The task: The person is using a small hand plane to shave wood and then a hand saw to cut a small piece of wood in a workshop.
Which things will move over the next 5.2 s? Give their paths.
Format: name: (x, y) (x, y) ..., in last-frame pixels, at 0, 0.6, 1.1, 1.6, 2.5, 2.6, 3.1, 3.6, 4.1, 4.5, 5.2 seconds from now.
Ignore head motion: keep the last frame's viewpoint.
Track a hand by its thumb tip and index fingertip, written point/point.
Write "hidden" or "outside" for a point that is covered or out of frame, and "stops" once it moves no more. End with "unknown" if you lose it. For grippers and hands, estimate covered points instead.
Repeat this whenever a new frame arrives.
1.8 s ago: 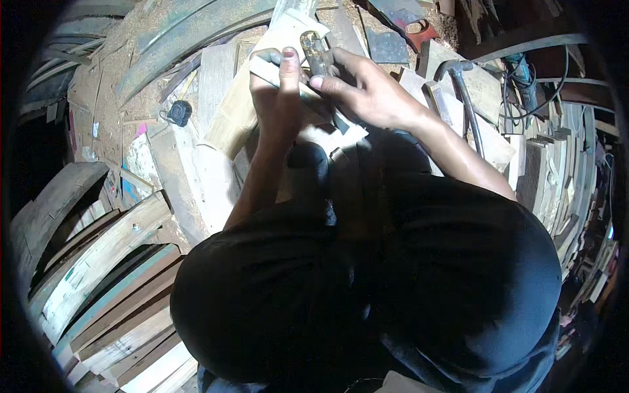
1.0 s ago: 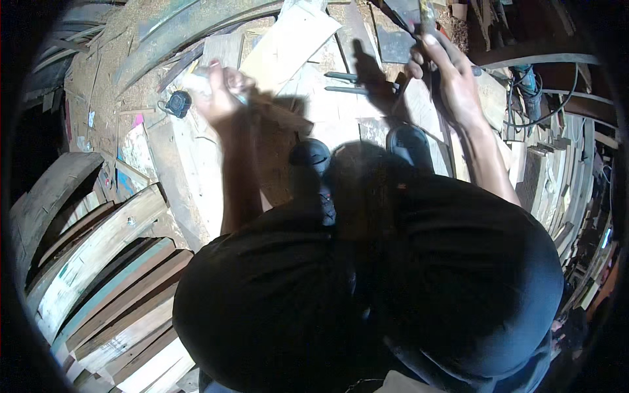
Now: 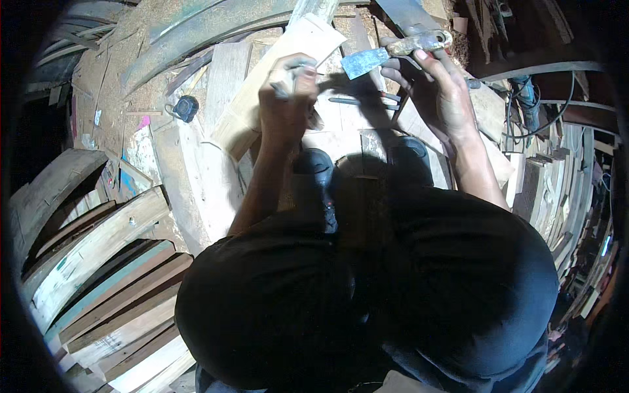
small pale wooden strip: (295, 98) (294, 94) (304, 102) (296, 98) (324, 88) (325, 86) (352, 80) (320, 78) (323, 81) (320, 73) (327, 74)
chisel with wooden handle: (393, 50) (372, 65) (361, 86) (353, 95) (366, 106) (367, 105) (376, 84) (354, 92) (351, 97) (374, 75) (359, 76)
left hand: (308, 65)/(307, 62) (330, 76)/(320, 79) (339, 77)/(332, 70) (321, 65)/(317, 71) (294, 97)/(316, 98) (305, 98)/(320, 99) (353, 106)/(349, 85) (327, 88)/(324, 75) (331, 90)/(324, 78) (329, 78)/(333, 69) (337, 105)/(336, 87)
right hand: (422, 53)/(405, 39) (407, 65)/(396, 57) (375, 95)/(370, 84) (371, 103)/(356, 98) (363, 100)/(351, 118) (365, 95)/(352, 113) (352, 84)/(352, 69) (349, 98)/(340, 69) (349, 101)/(338, 76) (369, 77)/(361, 55) (355, 82)/(346, 57)

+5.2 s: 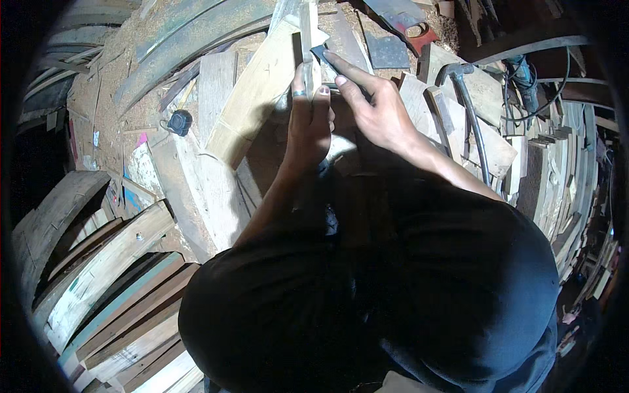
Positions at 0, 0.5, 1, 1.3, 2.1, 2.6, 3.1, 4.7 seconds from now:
small pale wooden strip: (313, 75) (330, 81) (329, 81) (330, 80) (318, 80) (336, 85) (308, 78) (330, 79)
chisel with wooden handle: (344, 75) (357, 73) (355, 65) (359, 64) (348, 70) (417, 32) (340, 69) (369, 38)
left hand: (328, 105)/(325, 87) (340, 104)/(343, 90) (338, 103)/(338, 89) (338, 104)/(340, 104) (324, 95)/(332, 100) (344, 113)/(339, 96) (321, 107)/(322, 91) (333, 110)/(336, 97)
right hand: (341, 81)/(329, 56) (351, 75)/(342, 55) (351, 66)/(344, 45) (355, 66)/(364, 54) (347, 74)/(343, 56) (421, 30)/(421, 31) (346, 74)/(333, 58) (362, 35)/(352, 27)

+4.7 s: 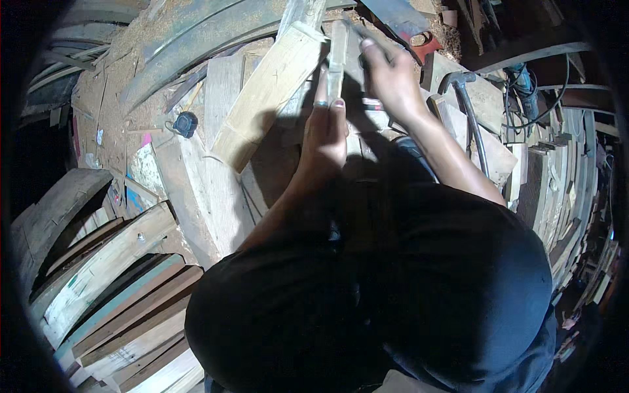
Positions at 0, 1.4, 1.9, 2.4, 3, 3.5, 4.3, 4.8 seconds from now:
small pale wooden strip: (335, 86) (308, 80) (310, 81) (309, 82) (307, 82) (304, 79) (311, 82) (310, 80)
chisel with wooden handle: (374, 47) (339, 62) (340, 63) (340, 60) (336, 58) (334, 62) (373, 32) (336, 51)
left hand: (338, 117)/(341, 104) (320, 106)/(317, 85) (321, 96)/(303, 75) (318, 117)/(318, 100) (315, 95)/(308, 85) (309, 91)/(321, 100) (313, 98)/(320, 107) (311, 90)/(323, 97)
right hand: (367, 44)/(357, 36) (342, 67)/(331, 55) (340, 64)/(329, 53) (340, 57)/(327, 40) (338, 58)/(329, 48) (337, 66)/(326, 53) (367, 31)/(360, 22) (338, 52)/(328, 41)

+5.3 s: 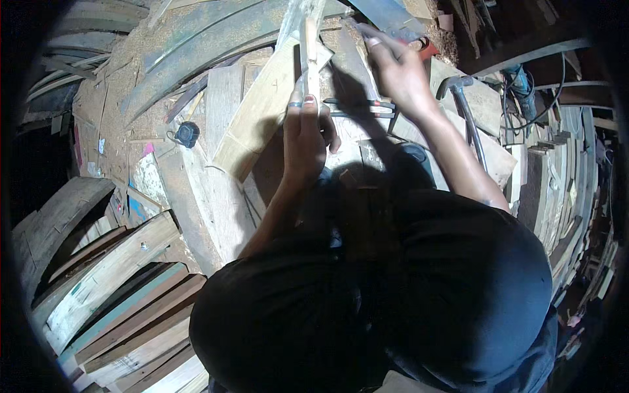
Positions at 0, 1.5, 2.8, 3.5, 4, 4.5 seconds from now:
small pale wooden strip: (312, 86) (298, 84) (331, 106) (297, 97) (293, 100) (337, 95)
chisel with wooden handle: (374, 41) (325, 66) (345, 52) (320, 73) (317, 62) (367, 32)
left hand: (312, 109)/(316, 98) (292, 94)/(310, 97) (339, 131)/(331, 126) (291, 97)/(305, 106) (292, 99)/(306, 101) (320, 135)/(320, 126)
right hand: (364, 43)/(354, 43) (324, 68)/(314, 53) (338, 50)/(347, 49) (317, 75)/(306, 62) (316, 63)/(308, 54) (371, 24)/(365, 10)

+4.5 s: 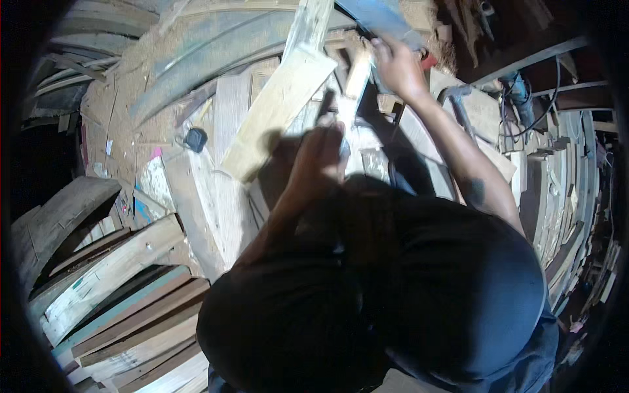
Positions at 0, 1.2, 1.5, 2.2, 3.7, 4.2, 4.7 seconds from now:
small pale wooden strip: (348, 106) (325, 49) (321, 49) (339, 56) (330, 58) (333, 60) (339, 62)
chisel with wooden handle: (377, 49) (357, 43) (342, 44) (338, 22) (336, 33) (329, 25) (337, 27)
left hand: (332, 142)/(332, 134) (301, 45)/(342, 42) (295, 51)/(313, 29) (324, 47)/(349, 42) (307, 52)/(315, 36) (319, 52)/(331, 38) (326, 54)/(335, 37)
right hand: (380, 42)/(376, 28) (354, 41)/(330, 18) (342, 44)/(328, 29) (338, 23)/(327, 12) (342, 40)/(323, 24) (327, 24)/(333, 21) (333, 26)/(347, 26)

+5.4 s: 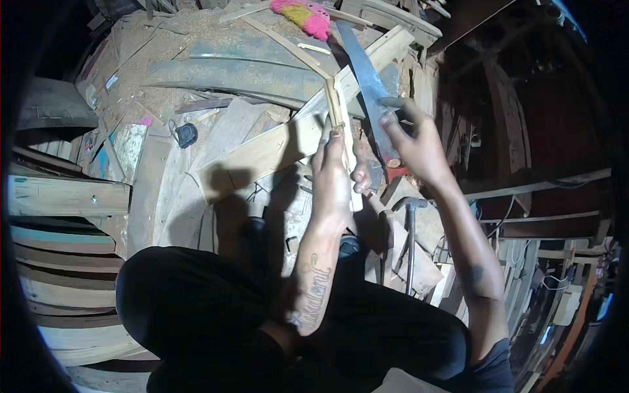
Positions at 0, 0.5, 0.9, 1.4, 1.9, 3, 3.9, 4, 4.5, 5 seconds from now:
small pale wooden strip: (345, 140) (339, 143) (364, 145) (340, 138) (339, 136) (330, 144) (320, 137) (355, 143) (325, 136) (322, 139)
chisel with wooden handle: (392, 116) (355, 121) (404, 92) (365, 127) (424, 86) (348, 121) (340, 135) (368, 104) (361, 135) (343, 124)
left hand: (331, 130)/(348, 136) (337, 134)/(346, 126) (360, 138)/(374, 141) (331, 131)/(339, 123) (323, 129)/(345, 137) (318, 133)/(343, 144) (309, 127)/(329, 126) (342, 136)/(360, 138) (303, 125)/(333, 138) (302, 128)/(327, 138)
right hand: (382, 117)/(381, 106) (357, 123)/(356, 111) (403, 87)/(400, 85) (370, 135)/(361, 115) (411, 82)/(400, 71) (352, 121)/(346, 105) (353, 142)/(342, 116) (367, 109)/(360, 87) (368, 142)/(354, 122) (350, 130)/(338, 108)

